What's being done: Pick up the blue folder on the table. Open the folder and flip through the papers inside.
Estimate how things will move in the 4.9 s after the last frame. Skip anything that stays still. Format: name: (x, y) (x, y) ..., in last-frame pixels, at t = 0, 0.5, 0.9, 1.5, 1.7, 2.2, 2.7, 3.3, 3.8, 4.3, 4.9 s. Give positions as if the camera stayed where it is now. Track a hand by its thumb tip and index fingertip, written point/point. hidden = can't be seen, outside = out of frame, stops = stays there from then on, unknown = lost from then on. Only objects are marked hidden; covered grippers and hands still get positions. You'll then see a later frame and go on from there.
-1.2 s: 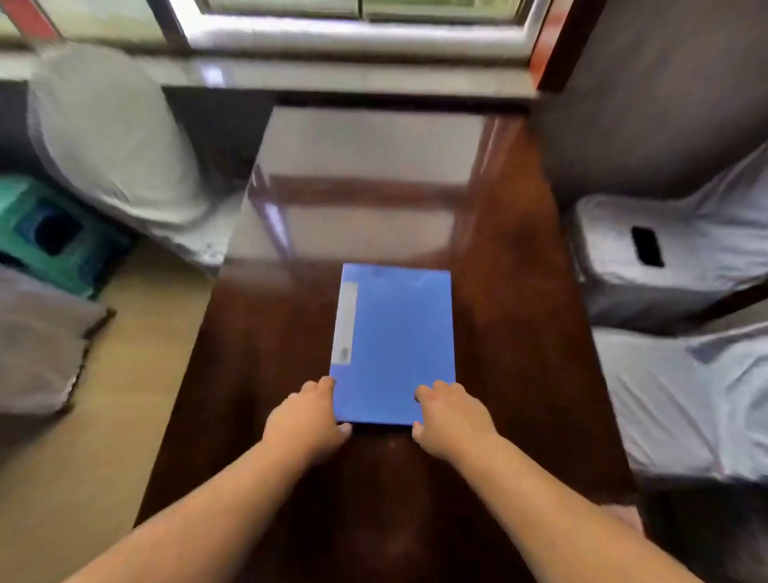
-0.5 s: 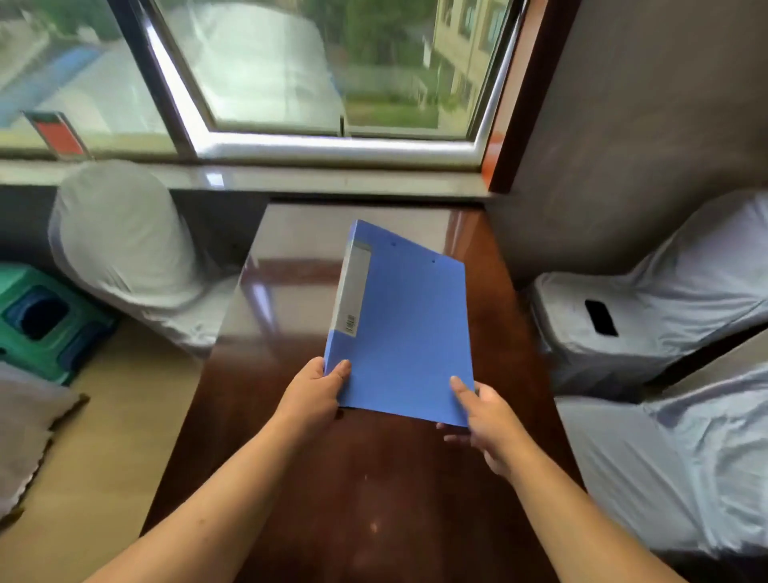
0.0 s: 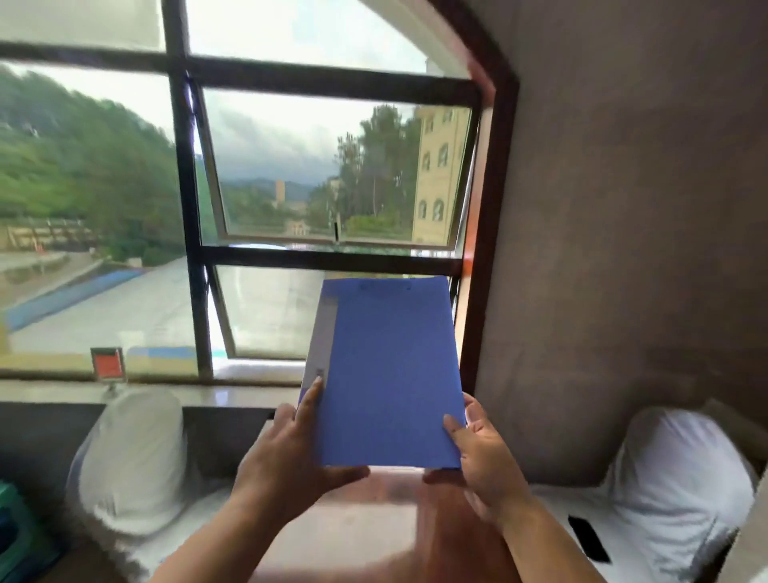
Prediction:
blue folder: (386, 373) (389, 362) (320, 351) (309, 348) (306, 345) (333, 337) (311, 329) (330, 330) (316, 325) (335, 317) (345, 312)
printed drink menu papers: hidden (405, 367) (404, 362) (393, 353) (393, 347) (359, 334) (338, 327) (353, 321) (338, 319) (360, 311) (368, 308)
left hand: (369, 475)/(314, 372) (313, 408)/(306, 394) (280, 402)/(282, 417) (417, 424)/(377, 358) (401, 409)/(386, 404) (254, 365)/(265, 377) (415, 416)/(390, 369) (267, 356)/(278, 375) (402, 404)/(375, 363) (328, 345)/(326, 373) (280, 378)/(286, 412)
right hand: (443, 417)/(441, 397) (450, 409)/(446, 394) (467, 401)/(454, 389) (451, 394)/(435, 383) (456, 394)/(437, 384) (489, 380)/(464, 367) (466, 378)/(443, 371) (485, 368)/(463, 365) (472, 367)/(446, 361) (488, 369)/(460, 361) (506, 356)/(480, 349)

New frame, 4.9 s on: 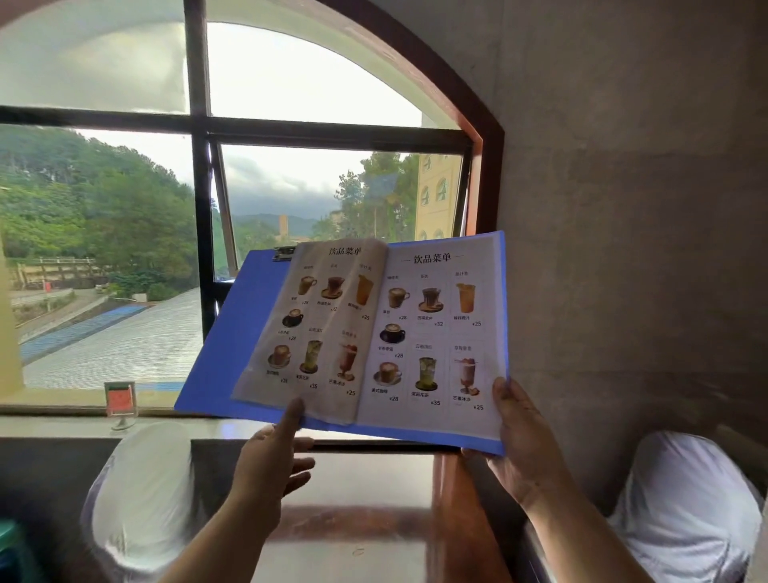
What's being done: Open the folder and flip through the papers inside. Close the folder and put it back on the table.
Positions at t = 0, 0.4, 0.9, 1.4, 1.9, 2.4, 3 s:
blue folder: (354, 340) (395, 352) (385, 350) (393, 358) outside outside outside
printed drink menu papers: (374, 337) (436, 349) hidden hidden hidden hidden hidden
left hand: (298, 400)/(302, 432) (370, 434)/(334, 373) (324, 386)/(310, 376) (333, 401)/(322, 395) outside outside outside
right hand: (495, 376)/(473, 371) (466, 384)/(446, 383) (448, 383)/(436, 371) (467, 402)/(452, 396) outside outside outside

